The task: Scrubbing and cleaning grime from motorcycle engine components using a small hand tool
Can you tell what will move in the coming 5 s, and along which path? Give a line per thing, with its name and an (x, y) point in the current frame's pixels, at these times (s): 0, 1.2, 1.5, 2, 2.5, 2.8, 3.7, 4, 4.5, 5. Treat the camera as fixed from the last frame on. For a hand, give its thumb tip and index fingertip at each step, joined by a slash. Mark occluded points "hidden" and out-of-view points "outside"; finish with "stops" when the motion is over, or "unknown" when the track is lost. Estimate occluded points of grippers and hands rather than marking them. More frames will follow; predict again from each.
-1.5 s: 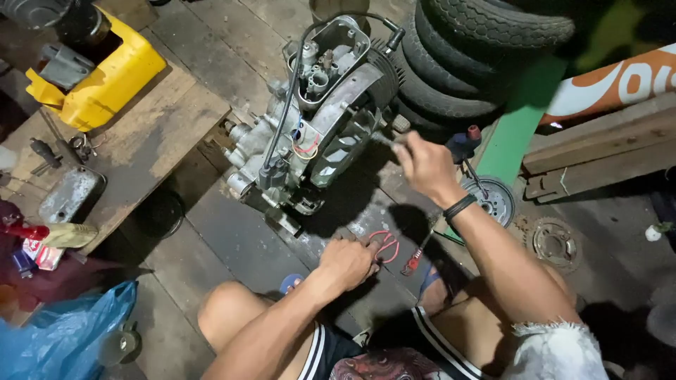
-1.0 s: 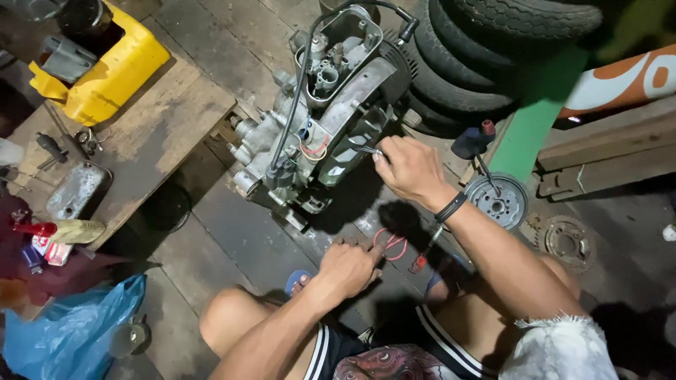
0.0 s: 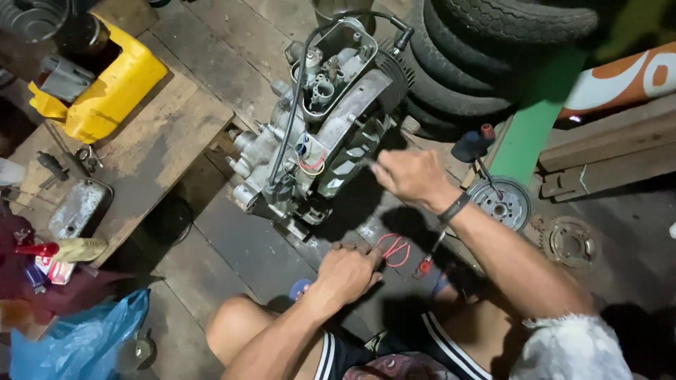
small metal wrench: (371, 164) (386, 135) (377, 150) (392, 141) (370, 158) (374, 158) (366, 156) (374, 153) (369, 157) (367, 157)
left hand: (378, 276)/(375, 252) (378, 271)/(380, 242) (380, 272)/(376, 251) (383, 247)/(379, 222) (379, 254)/(378, 226) (382, 255)/(380, 227) (387, 262)/(388, 234) (386, 269)/(387, 238) stops
right hand: (376, 165)/(394, 170) (392, 144)/(407, 146) (384, 155)/(401, 158) (397, 149)/(415, 151) (376, 164)/(388, 169) (378, 164)/(386, 169) (369, 163)/(380, 166) (377, 159)/(388, 161) (372, 164)/(386, 168) (372, 165)/(384, 173)

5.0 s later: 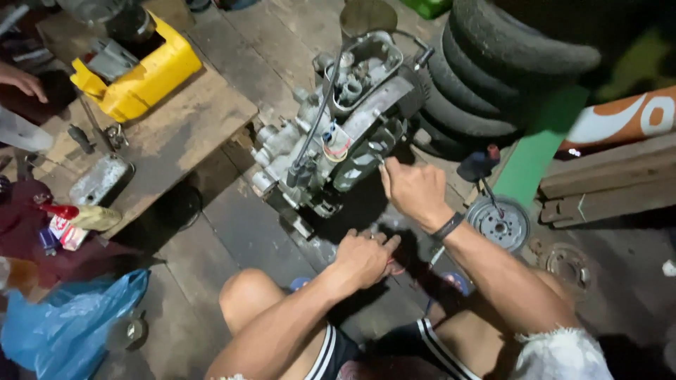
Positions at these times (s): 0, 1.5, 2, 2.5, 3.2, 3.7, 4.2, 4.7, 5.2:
small metal wrench: (381, 160) (394, 161) (381, 175) (370, 170) (376, 168) (382, 165) (380, 161) (381, 156) (376, 162)
left hand: (389, 268)/(393, 239) (375, 217)/(367, 175) (367, 222)/(359, 180) (388, 262)/(388, 237) stops
right hand: (385, 168)/(396, 177) (403, 172)/(415, 172) (389, 179)/(405, 187) (377, 176)/(392, 182) (376, 168)/(388, 167) (379, 171)/(390, 164) (387, 160)/(391, 159) (389, 155)/(394, 155) (380, 163)/(390, 163)

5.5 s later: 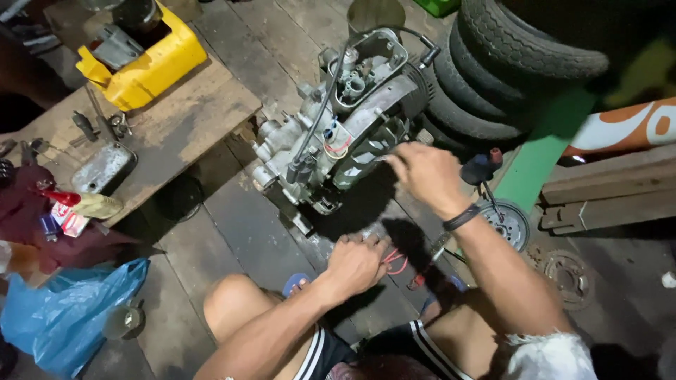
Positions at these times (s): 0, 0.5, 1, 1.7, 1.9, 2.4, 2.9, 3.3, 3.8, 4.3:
small metal wrench: (382, 158) (381, 159) (380, 163) (363, 179) (365, 179) (351, 186) (373, 169) (365, 176) (397, 174) (363, 183)
left hand: (383, 268)/(383, 242) (380, 272)/(379, 246) (382, 271)/(383, 242) (383, 278)/(385, 251) (383, 279)/(384, 251) (385, 279)/(387, 251) (385, 279)/(387, 251) (384, 280)/(387, 253) (379, 282)/(378, 261) (376, 285)/(380, 256)
right hand: (391, 159)/(400, 161) (391, 160)/(395, 158) (387, 165)/(394, 165) (369, 185)/(377, 184) (369, 182)/(383, 184) (357, 184)/(367, 192) (379, 173)/(392, 176) (369, 180)/(383, 184) (411, 181)/(415, 174) (372, 185)/(379, 191)

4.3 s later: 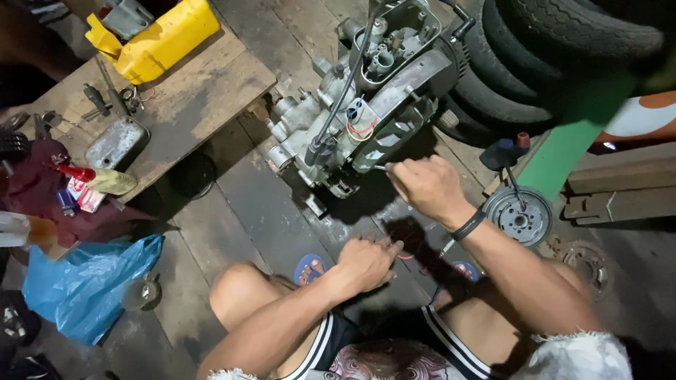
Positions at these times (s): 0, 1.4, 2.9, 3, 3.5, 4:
small metal wrench: (383, 168) (371, 174) (375, 180) (379, 171) (382, 181) (370, 174)
right hand: (393, 170)/(401, 177) (378, 181)/(384, 187) (386, 187)/(386, 184) (395, 176)/(389, 172) (391, 186)/(394, 186) (374, 178)/(387, 184)

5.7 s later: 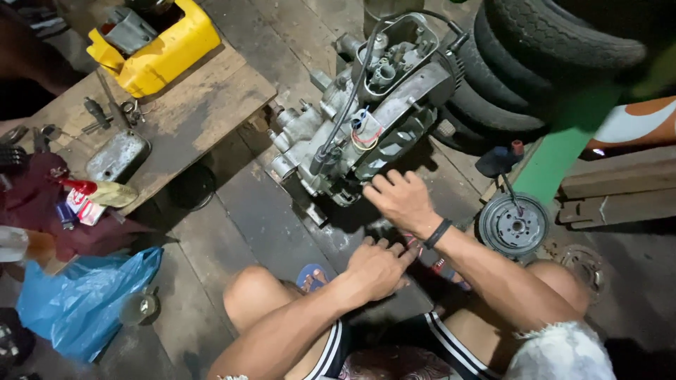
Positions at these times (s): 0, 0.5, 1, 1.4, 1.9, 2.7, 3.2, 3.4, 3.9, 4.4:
small metal wrench: (365, 184) (370, 181) (379, 177) (375, 177) (382, 174) (436, 153) (429, 151) (421, 152) (408, 146) (413, 150)
left hand: (405, 280)/(413, 248) (399, 280)/(406, 248) (402, 282)/(409, 250) (402, 279)/(409, 247) (400, 278)/(407, 247) (381, 186)/(368, 153) (389, 179)/(375, 157) (392, 179)/(377, 156) (382, 194)/(365, 164) (384, 207)/(366, 171)
right hand: (367, 186)/(372, 190) (375, 181)/(388, 187) (386, 180)/(396, 178) (380, 179)/(393, 176) (391, 175)/(406, 182) (444, 168)/(448, 156) (438, 158)/(441, 153) (427, 157)/(434, 155) (417, 149)/(423, 151) (418, 153)/(428, 154)

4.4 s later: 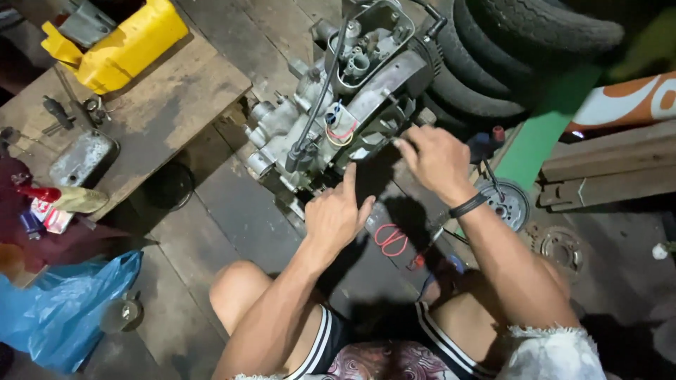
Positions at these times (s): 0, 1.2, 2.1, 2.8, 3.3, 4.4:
small metal wrench: (395, 140) (383, 136) (377, 173) (407, 146) (385, 182) (402, 145)
left hand: (369, 201)/(349, 166) (376, 221)/(371, 190) (369, 240)/(361, 218) (358, 232)/(361, 228) (364, 233)/(367, 216) (371, 233)/(370, 202)
right hand: (401, 144)/(411, 144) (384, 141)/(395, 141) (388, 178)/(389, 173) (418, 150)/(417, 147) (396, 182)/(399, 179) (394, 147)/(415, 149)

